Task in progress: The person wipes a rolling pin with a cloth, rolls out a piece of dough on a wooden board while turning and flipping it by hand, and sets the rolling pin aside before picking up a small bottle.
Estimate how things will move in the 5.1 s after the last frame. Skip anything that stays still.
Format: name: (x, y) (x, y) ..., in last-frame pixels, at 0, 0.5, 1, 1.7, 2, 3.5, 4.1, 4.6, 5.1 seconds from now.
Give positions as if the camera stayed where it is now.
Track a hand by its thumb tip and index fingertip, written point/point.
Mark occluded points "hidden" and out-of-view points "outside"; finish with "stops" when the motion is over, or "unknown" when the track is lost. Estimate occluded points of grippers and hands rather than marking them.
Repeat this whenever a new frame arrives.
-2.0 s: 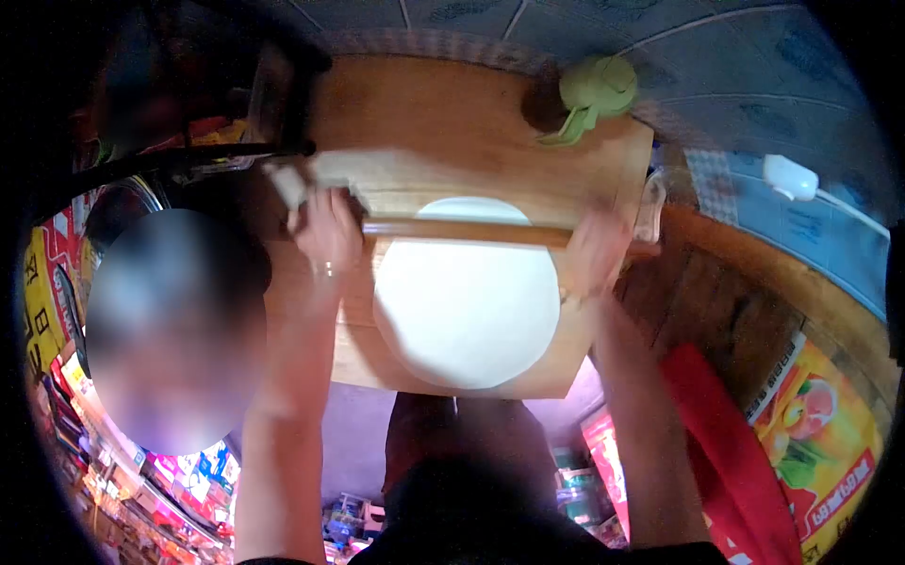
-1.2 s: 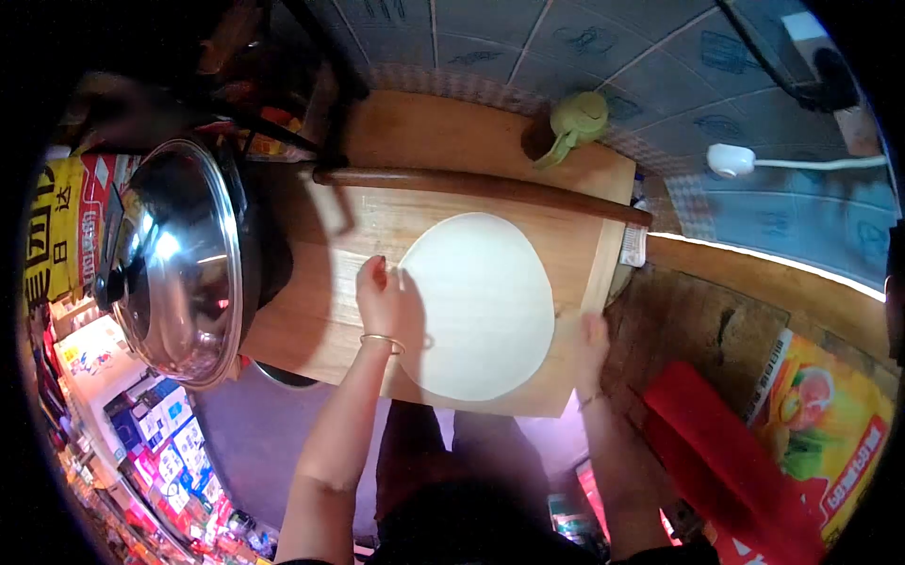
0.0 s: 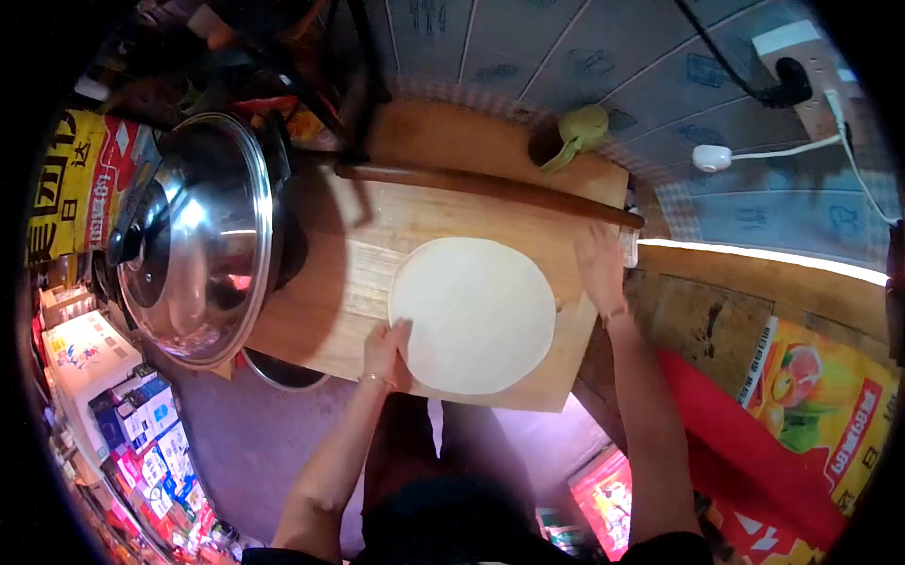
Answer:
long wooden rolling pin: (491, 186) (465, 309) (464, 325) (475, 275) (476, 250) (484, 206) (484, 174) stops
round flat sheet of dough: (472, 315) (473, 315) (476, 311) (475, 300) (476, 292) (474, 300) (476, 307) (503, 325) (482, 325)
left hand: (410, 323)/(412, 330) (389, 298)/(389, 279) (362, 296)/(363, 292) (365, 239)/(366, 243) (369, 204)/(367, 208) (392, 162)/(383, 167) (412, 273)/(404, 279) (429, 357)/(427, 352) (410, 301)/(408, 300)
right hand: (579, 249)/(591, 231) (540, 329)/(547, 303) (569, 312)/(577, 299) (576, 272)/(576, 272) (579, 248)/(579, 250) (583, 180)/(585, 183) (536, 351)/(527, 346) (571, 364)/(565, 340) (573, 200)/(573, 175)

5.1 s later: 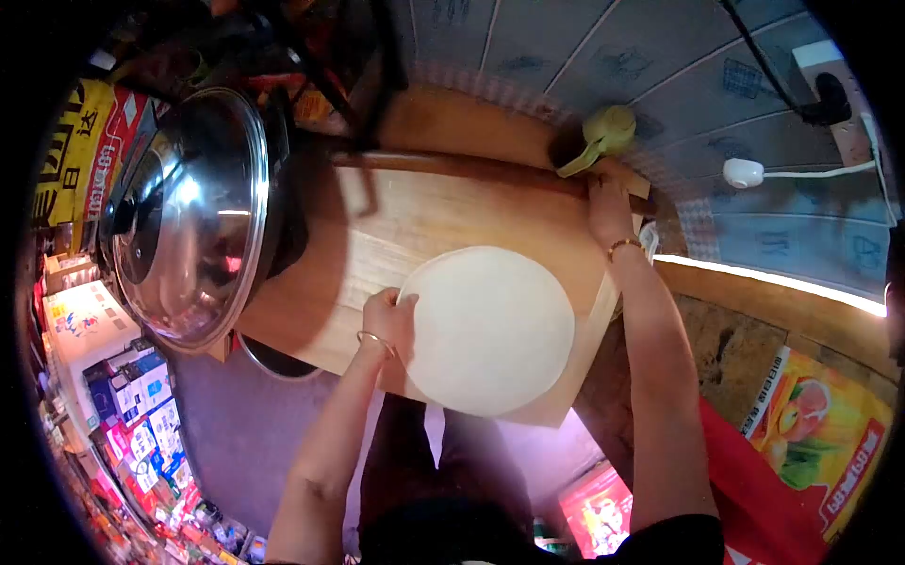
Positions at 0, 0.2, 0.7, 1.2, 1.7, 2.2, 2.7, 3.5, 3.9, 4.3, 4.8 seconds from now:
long wooden rolling pin: (495, 171) (486, 236) (467, 330) (465, 302) (458, 318) (465, 259) (467, 234) (463, 216) (469, 201) stops
round flat sheet of dough: (485, 331) (485, 334) (482, 326) (481, 315) (480, 315) (479, 304) (478, 301) (482, 315) (486, 322) (493, 325) (498, 340)
left hand: (411, 300)/(409, 298) (401, 299)/(400, 280) (357, 307)/(358, 304) (353, 277)/(359, 279) (355, 296)/(357, 297) (354, 236)/(357, 244) (357, 200)/(355, 207) (370, 269)/(364, 263) (417, 287)/(404, 287) (433, 330)/(425, 330) (419, 336)/(422, 335)
right hand: (591, 207)/(593, 181) (580, 271)/(579, 246) (580, 304)/(585, 281) (587, 270)/(589, 251) (579, 295)/(584, 286) (576, 238)/(580, 231) (580, 206)/(582, 208) (521, 216)/(538, 188) (569, 327)/(566, 330) (529, 370)/(534, 345) (598, 251)/(608, 229)

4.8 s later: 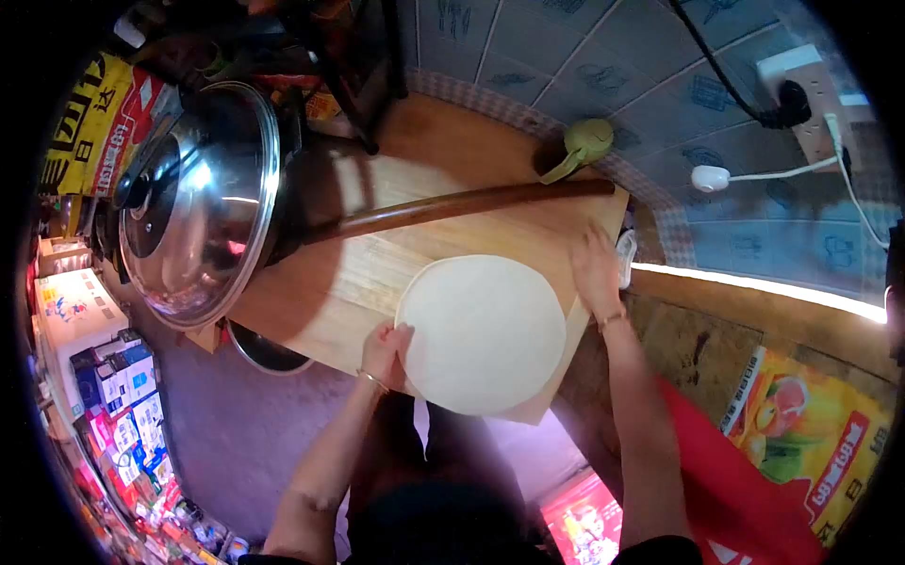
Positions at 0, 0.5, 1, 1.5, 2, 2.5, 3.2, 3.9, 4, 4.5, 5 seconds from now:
long wooden rolling pin: (458, 203) (470, 293) (472, 296) (470, 309) (478, 258) (476, 242) (489, 243) (487, 241) (487, 241) (487, 241) (491, 182)
round flat sheet of dough: (481, 335) (480, 333) (481, 324) (477, 322) (481, 314) (481, 314) (484, 331) (485, 333) (484, 333) (505, 342) (486, 325)
left hand: (405, 328)/(409, 328) (374, 290)/(368, 271) (366, 262)/(361, 256) (372, 281)/(364, 265) (376, 217)/(372, 204) (382, 186)/(375, 171) (389, 212)/(380, 194) (431, 275)/(421, 270) (430, 289)/(419, 285) (429, 309)/(429, 308) (419, 296)/(420, 298)
right hand: (577, 253)/(587, 233) (569, 304)/(567, 278) (572, 275)/(577, 257) (575, 289)/(578, 272) (574, 240)/(577, 224) (573, 211)/(577, 196) (590, 251)/(596, 242) (551, 354)/(551, 347) (534, 373)/(528, 363) (570, 364)/(566, 330) (567, 229)/(577, 201)

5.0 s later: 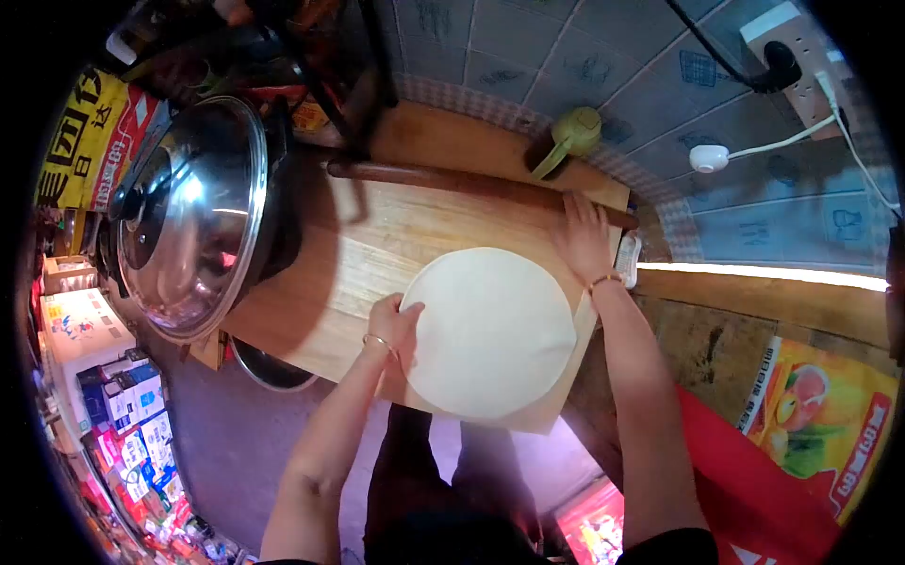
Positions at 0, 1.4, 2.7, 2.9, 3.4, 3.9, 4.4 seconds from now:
long wooden rolling pin: (485, 185) (479, 309) (512, 288) (528, 255) (545, 240) (559, 192) (559, 192)
left hand: (417, 305)/(418, 307) (377, 285)/(373, 272) (407, 249)/(401, 232) (432, 215)/(427, 197) (440, 224)/(433, 202) (413, 257)/(403, 246) (438, 317)/(422, 312)
right hand: (566, 228)/(575, 198) (580, 306)/(588, 286) (566, 328)/(588, 307) (590, 295)/(600, 280) (567, 293)/(583, 274) (575, 346)/(579, 342) (514, 380)/(513, 367)

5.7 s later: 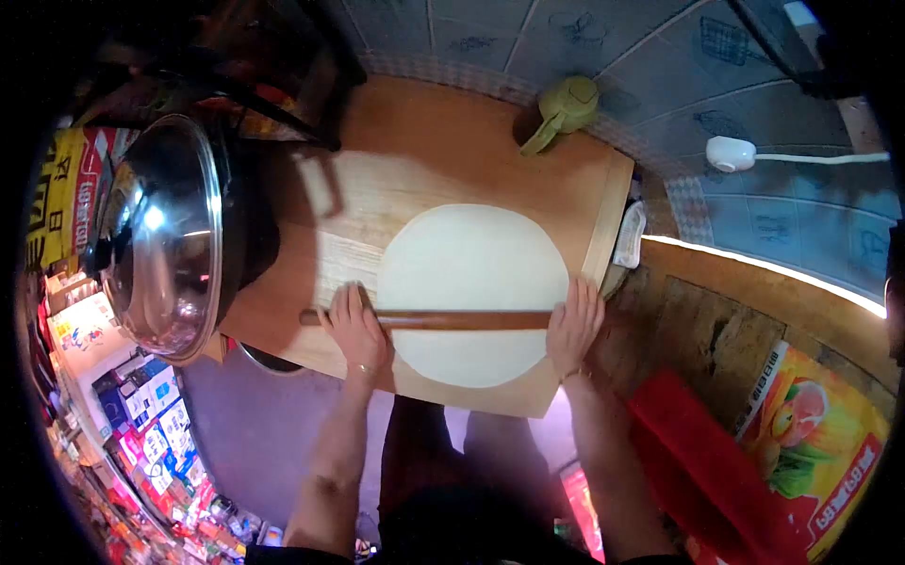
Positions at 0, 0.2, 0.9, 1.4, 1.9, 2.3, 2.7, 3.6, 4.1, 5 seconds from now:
long wooden rolling pin: (465, 321) (469, 276) (475, 246) (471, 192) (483, 164) (483, 164) (483, 164) (469, 315) (473, 286) (472, 232)
round flat sheet of dough: (474, 295) (476, 294) (473, 287) (467, 286) (479, 286) (478, 289) (499, 313) (475, 316) (475, 313) (472, 296)
left hand: (369, 309)/(356, 288) (371, 226)/(357, 203) (361, 209)/(352, 192) (361, 144)/(354, 149) (395, 241)/(386, 236) (409, 274)/(408, 273) (400, 299)/(401, 291) (386, 317)/(377, 293) (375, 233)/(363, 213) (369, 180)/(368, 168)
right hand: (558, 307)/(576, 282) (573, 231)/(585, 205) (579, 239)/(588, 221) (575, 161)/(582, 156) (582, 262)/(592, 252) (536, 349)/(530, 344) (564, 376)/(567, 328) (544, 322)/(556, 292) (589, 251)/(596, 226) (578, 212)/(579, 199)

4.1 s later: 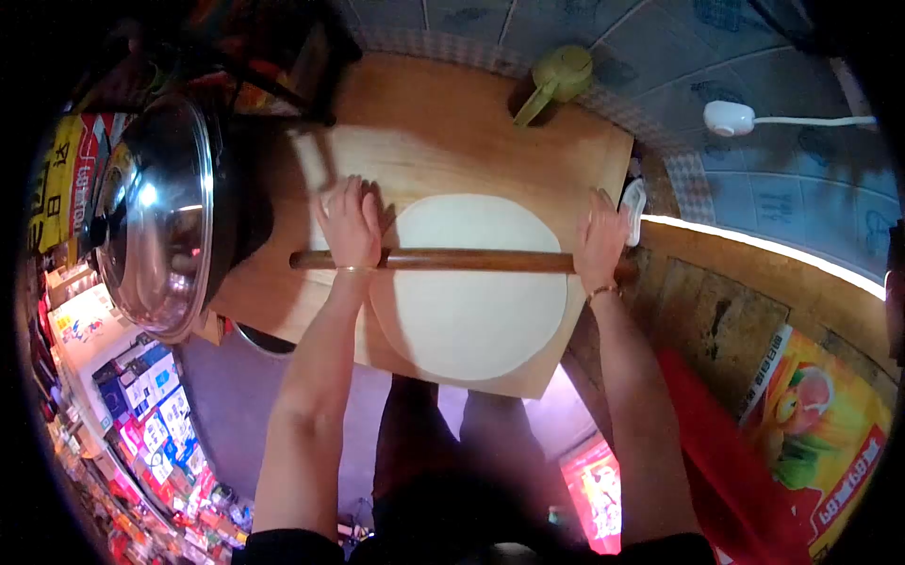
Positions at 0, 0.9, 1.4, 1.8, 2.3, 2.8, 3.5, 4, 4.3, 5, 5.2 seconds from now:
long wooden rolling pin: (468, 260) (467, 205) (472, 175) (472, 139) (472, 139) (472, 139) (467, 267) (465, 238) (464, 213) (479, 289) (484, 284)
round flat sheet of dough: (470, 287) (466, 269) (466, 275) (475, 279) (475, 282) (485, 298) (477, 299) (474, 289) (470, 280) (482, 290) (484, 288)
left hand: (367, 204)/(355, 184) (362, 151)/(361, 141) (359, 129)/(354, 125) (393, 227)/(384, 223) (412, 288)/(406, 291) (408, 359)/(413, 344) (375, 285)/(363, 259) (363, 212)/(353, 189) (372, 164)/(361, 147) (397, 236)/(392, 220) (414, 225)/(407, 196)
right hand: (587, 224)/(594, 199) (576, 185)/(577, 172) (563, 145)/(572, 138) (564, 240)/(583, 224) (517, 348)/(515, 331) (584, 332)/(577, 314) (548, 284)/(553, 256) (543, 215)/(554, 188) (543, 181)/(548, 160) (548, 331)/(575, 312) (572, 313)/(595, 296)

